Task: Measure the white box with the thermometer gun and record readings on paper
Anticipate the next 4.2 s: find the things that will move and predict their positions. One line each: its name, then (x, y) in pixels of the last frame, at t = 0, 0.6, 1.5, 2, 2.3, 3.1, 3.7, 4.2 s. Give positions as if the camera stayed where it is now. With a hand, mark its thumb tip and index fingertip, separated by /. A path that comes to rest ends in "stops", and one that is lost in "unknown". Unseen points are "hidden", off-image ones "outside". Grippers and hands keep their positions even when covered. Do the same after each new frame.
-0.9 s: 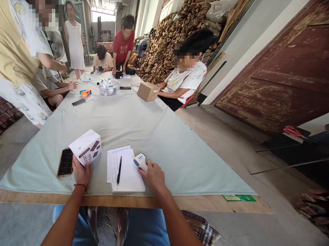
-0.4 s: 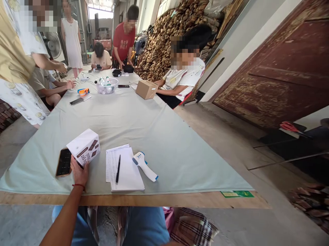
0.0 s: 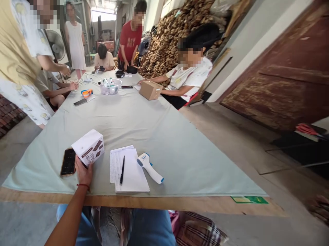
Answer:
black pen: (122, 170) (122, 173) (144, 176) (142, 177) stops
left hand: (90, 161)/(76, 153) (114, 170)/(115, 163) (121, 176)/(117, 165) stops

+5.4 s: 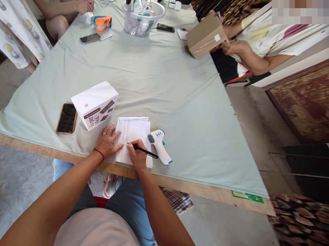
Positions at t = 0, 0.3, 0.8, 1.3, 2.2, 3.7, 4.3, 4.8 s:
white printed cardboard box: (95, 105) (95, 105) (95, 105) (95, 105) hidden (101, 112) (102, 111) (99, 110)
white and blue thermometer gun: (159, 146) (159, 146) (159, 146) (159, 146) (154, 137) (111, 134) (111, 133) (119, 139)
black pen: (143, 150) (145, 150) (147, 152) (128, 137) (128, 134) stops
right hand: (130, 144)/(131, 146) (132, 144)/(132, 146) (133, 143)/(134, 146) (138, 134)/(130, 123) (150, 141)/(153, 137) (107, 138)/(108, 144) (107, 138)/(107, 144) (114, 141)/(113, 146)

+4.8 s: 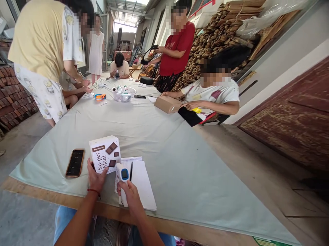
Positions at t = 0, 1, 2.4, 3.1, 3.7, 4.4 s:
white printed cardboard box: (105, 154) (99, 146) (101, 149) stops
white and blue thermometer gun: (123, 177) (183, 198) (164, 177) (169, 183) stops
black pen: (131, 172) (131, 172) (131, 172) (132, 177) (148, 166) (146, 189)
left hand: (106, 168)/(90, 158) (103, 166)/(99, 170) (122, 184)/(121, 169) stops
right hand: (119, 180)/(119, 186) (172, 198)/(167, 200) (163, 183)/(165, 179) (138, 172)/(131, 169) (145, 174)/(146, 176) (134, 186)/(135, 187)

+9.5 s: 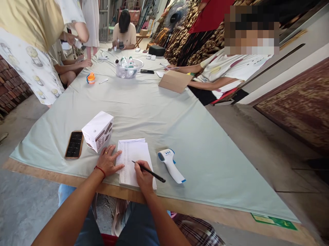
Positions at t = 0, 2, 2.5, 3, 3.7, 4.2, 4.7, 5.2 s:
white printed cardboard box: (98, 131) (104, 135) (104, 134) (101, 134) (94, 131) stops
white and blue thermometer gun: (170, 165) (115, 151) (115, 151) (117, 154) (172, 178) (165, 159) (162, 155) (167, 163)
black pen: (150, 172) (133, 160) stops
left hand: (123, 166)/(121, 152) (96, 146)/(93, 139) (101, 146)/(93, 139) (103, 147)/(87, 139) (96, 146)/(79, 140) (125, 166)/(124, 154) (126, 172)/(123, 154) (126, 172)/(122, 153)
right hand: (137, 164)/(135, 164) (111, 157)/(112, 162) (111, 156)/(112, 161) (114, 160)/(115, 164) (159, 179)/(156, 178) (160, 163)/(164, 157) (161, 159)/(164, 152) (132, 154)/(128, 155)

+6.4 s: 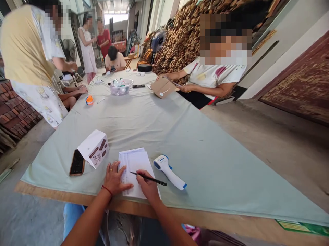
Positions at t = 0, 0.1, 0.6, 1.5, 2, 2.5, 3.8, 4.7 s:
black pen: (149, 178) (151, 181) (150, 185) (147, 185) (147, 184) (148, 185) (149, 184) (140, 172)
right hand: (138, 176)/(137, 175) (139, 177)/(138, 176) (137, 180)/(136, 180) (135, 180)/(136, 182) (136, 181)/(136, 183) (136, 181)/(137, 183) (138, 180)/(138, 182) (147, 166)/(137, 159)

